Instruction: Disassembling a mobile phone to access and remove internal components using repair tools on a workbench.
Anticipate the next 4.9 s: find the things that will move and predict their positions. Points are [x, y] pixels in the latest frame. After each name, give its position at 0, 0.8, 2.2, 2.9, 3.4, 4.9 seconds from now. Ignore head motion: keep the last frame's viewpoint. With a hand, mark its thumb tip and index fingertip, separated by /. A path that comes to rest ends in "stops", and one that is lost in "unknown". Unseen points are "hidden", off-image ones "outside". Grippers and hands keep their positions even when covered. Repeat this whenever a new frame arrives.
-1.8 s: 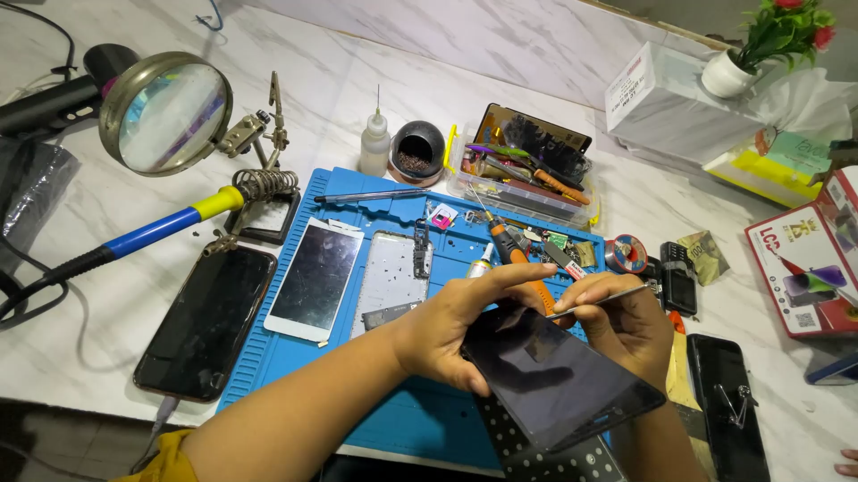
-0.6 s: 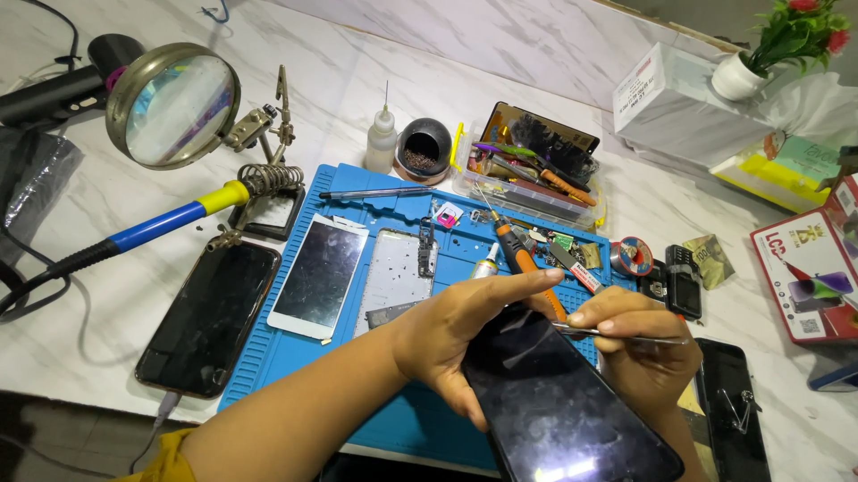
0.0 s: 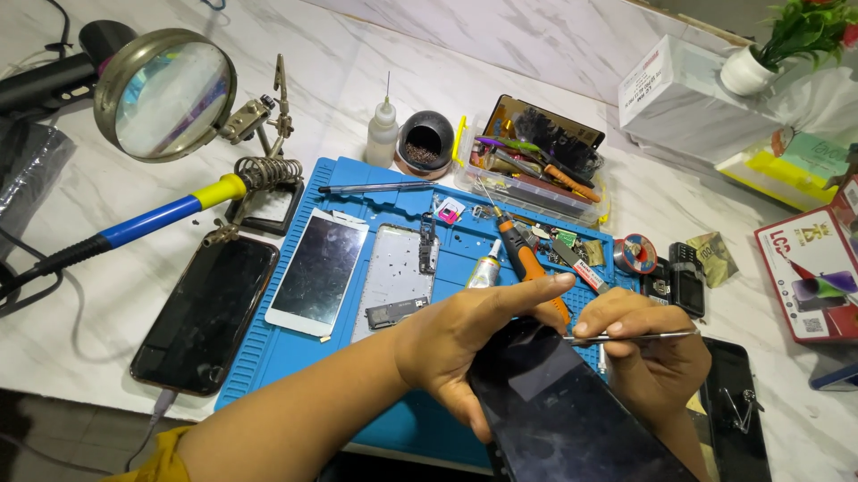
opened black smartphone with loose screen: [574, 415] [583, 408] [569, 379] [570, 375] [548, 376] [568, 376]
curved metal tweezers: [633, 337] [624, 319] [652, 337] [637, 347] [627, 354] [721, 372]
left hand: [481, 435]/[559, 279] [485, 419]/[559, 260] [475, 379]/[545, 236] [488, 367]/[546, 235] [480, 330]/[566, 265] [484, 364]/[555, 274]
right hand: [613, 343]/[615, 332] [606, 322]/[622, 317] [664, 342]/[630, 328] [595, 353]/[595, 361] [588, 339]/[609, 345] [721, 382]/[645, 363]

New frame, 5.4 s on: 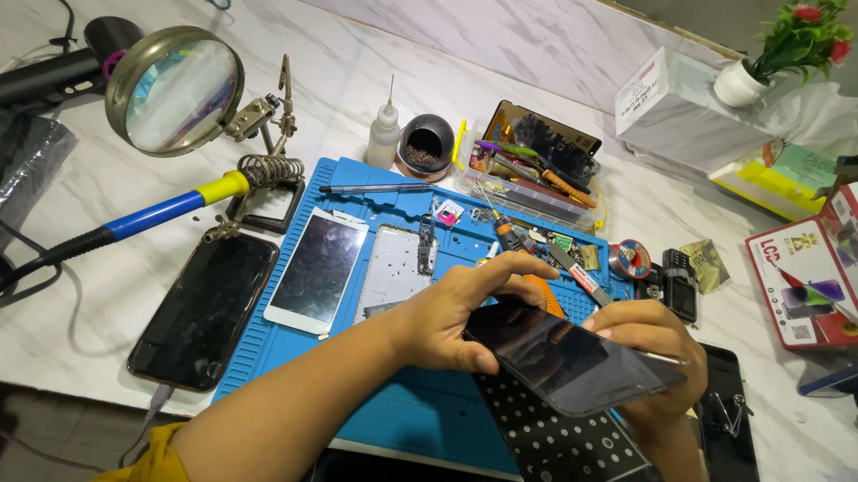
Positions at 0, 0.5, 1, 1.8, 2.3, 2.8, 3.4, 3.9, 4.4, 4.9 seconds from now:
curved metal tweezers: [650, 355] [620, 336] [613, 329] [602, 317] [609, 304] [613, 316] [609, 324] [611, 319] [605, 319] [617, 332]
right hand: [596, 356]/[609, 336] [625, 349]/[604, 329] [617, 359]/[602, 347] [581, 310]/[571, 311] [587, 306]/[581, 304] [582, 314]/[581, 310] [591, 316]/[579, 318] [584, 310]/[580, 314] [591, 311]/[572, 311] [592, 325]/[575, 318]

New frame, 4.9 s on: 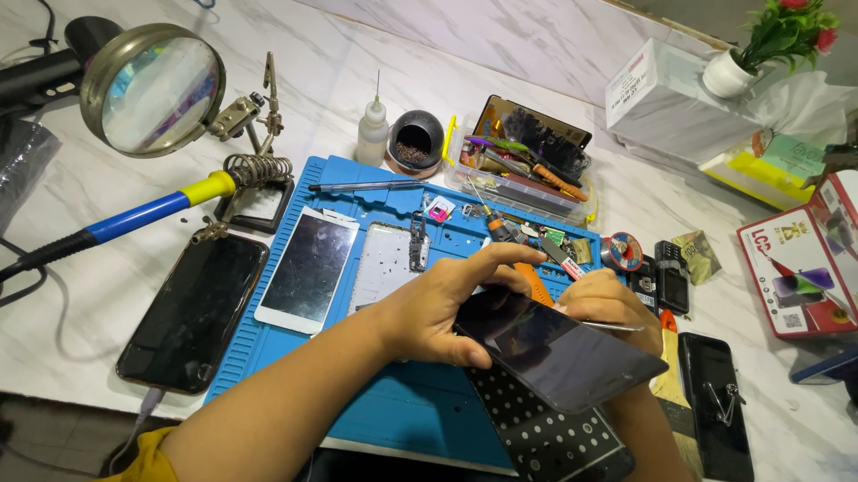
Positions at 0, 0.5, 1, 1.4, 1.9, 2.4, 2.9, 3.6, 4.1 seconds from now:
curved metal tweezers: [607, 325] [617, 325] [627, 324] [605, 322] [595, 312] [612, 327] [616, 335] [620, 341] [624, 349]
left hand: [483, 362]/[537, 258] [479, 347]/[534, 250] [460, 358]/[529, 245] [465, 358]/[535, 255] [467, 362]/[537, 258] [467, 359]/[538, 258] [466, 354]/[539, 256] [475, 357]/[540, 263] [476, 360]/[541, 268]
right hand: [582, 318]/[566, 312] [564, 321]/[570, 321] [578, 321]/[584, 315] [597, 319]/[567, 314] [559, 316]/[567, 306] [579, 321]/[566, 318] [569, 322]/[563, 319] [571, 327]/[560, 323] [575, 336]/[561, 333]

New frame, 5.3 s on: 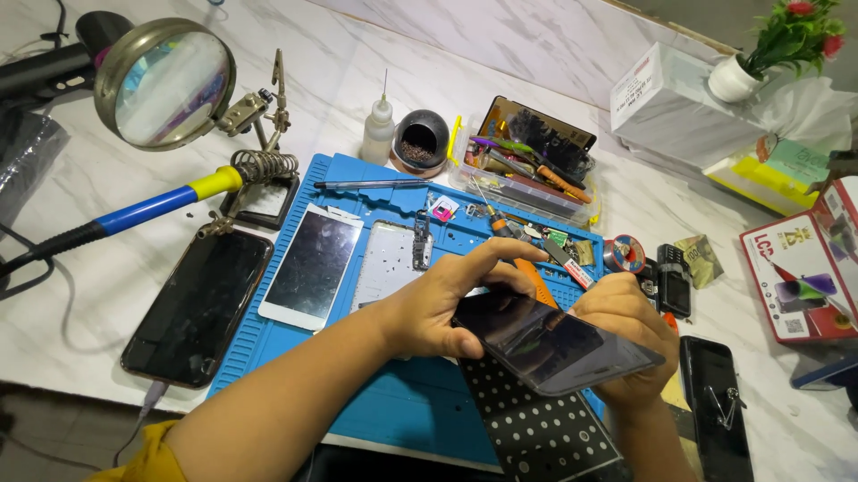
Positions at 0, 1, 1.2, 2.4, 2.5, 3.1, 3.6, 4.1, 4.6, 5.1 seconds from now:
opened black smartphone with loose screen: [547, 371] [549, 373] [549, 373] [543, 378] [544, 377] [543, 380] [538, 373] [543, 375] [538, 367] [473, 208]
curved metal tweezers: [627, 353] [637, 348] [637, 350] [595, 417] [599, 415] [609, 405] [606, 361] [605, 374] [612, 361] [682, 318]
left hand: [474, 347]/[542, 257] [472, 355]/[542, 260] [473, 356]/[542, 261] [469, 357]/[543, 266] [465, 355]/[542, 264] [462, 358]/[543, 265] [467, 329]/[541, 256] [466, 345]/[541, 263] [465, 327]/[539, 256] [419, 201]/[508, 242]
right hand: [568, 333]/[575, 322] [579, 326]/[569, 324] [576, 326]/[567, 324] [571, 381]/[566, 352] [585, 377]/[568, 346] [570, 369]/[560, 342] [569, 343]/[570, 342] [565, 344]/[554, 339] [591, 356]/[583, 341] [670, 315]/[697, 317]

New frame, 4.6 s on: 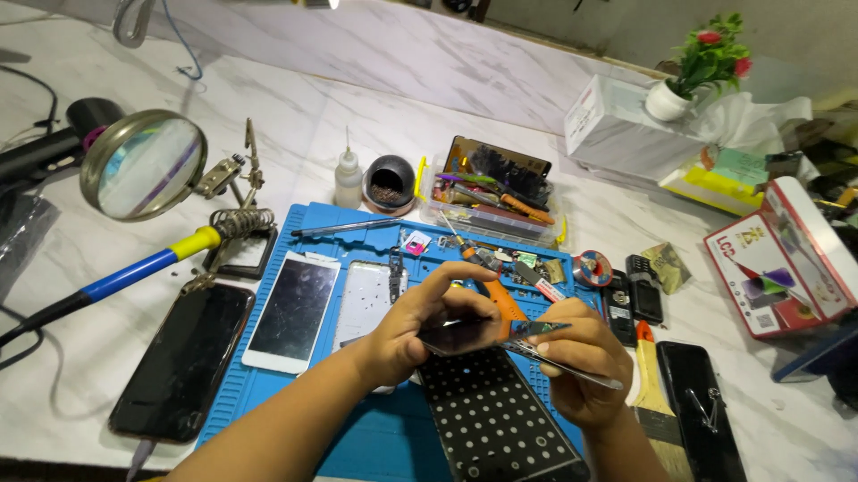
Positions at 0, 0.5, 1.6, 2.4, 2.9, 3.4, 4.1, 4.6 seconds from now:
opened black smartphone with loose screen: [493, 379] [435, 239] [431, 244] [429, 243] [436, 249] [435, 246] [442, 250] [445, 248]
curved metal tweezers: [566, 367] [626, 321] [501, 362] [503, 368] [498, 379] [490, 386] [510, 379] [506, 386]
left hand: [418, 347]/[493, 277] [384, 238]/[473, 267] [378, 243]/[479, 275] [372, 251]/[470, 259] [381, 257]/[478, 264] [382, 254]/[477, 263] [405, 272]/[483, 234] [402, 262]/[495, 244]
right hand: [546, 365]/[539, 352] [615, 320]/[639, 318] [473, 344]/[482, 345] [482, 347]/[485, 349] [474, 348]/[476, 347] [469, 358]/[469, 350] [490, 360]/[487, 359] [488, 367]/[483, 367]

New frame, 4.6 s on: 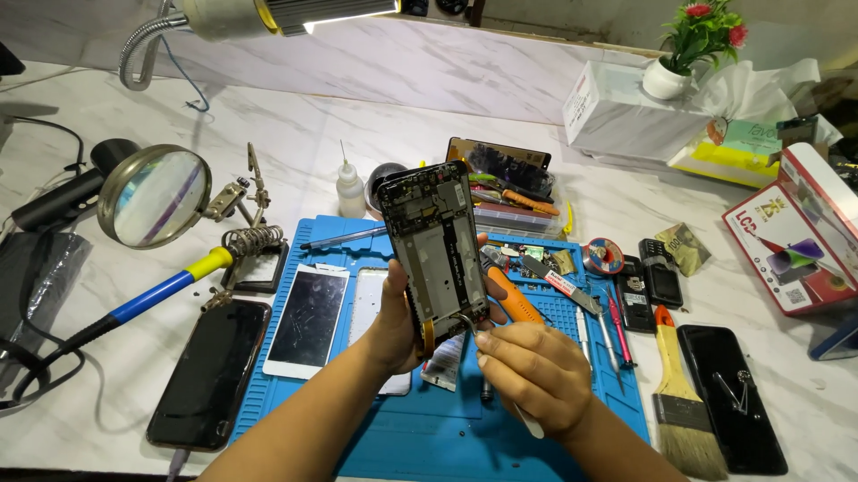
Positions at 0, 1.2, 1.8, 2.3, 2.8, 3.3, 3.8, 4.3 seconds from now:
opened black smartphone with loose screen: [434, 248] [419, 242] [427, 247] [407, 236] [416, 241] [421, 244] [427, 250] [436, 251]
curved metal tweezers: [503, 378] [494, 378] [516, 372] [583, 395] [503, 379] [493, 371] [513, 363] [508, 362]
left hand: [390, 264]/[485, 240] [375, 251]/[468, 228] [441, 319]/[472, 232] [422, 268]/[453, 220] [414, 264]/[462, 228] [420, 266]/[467, 230] [424, 276]/[475, 235] [426, 259]/[489, 280]
right hand: [484, 361]/[480, 361] [473, 360]/[472, 359] [487, 352]/[489, 355] [540, 349]/[558, 363] [478, 357]/[477, 354] [471, 342]/[470, 350] [488, 341]/[491, 348] [489, 343]/[485, 350]

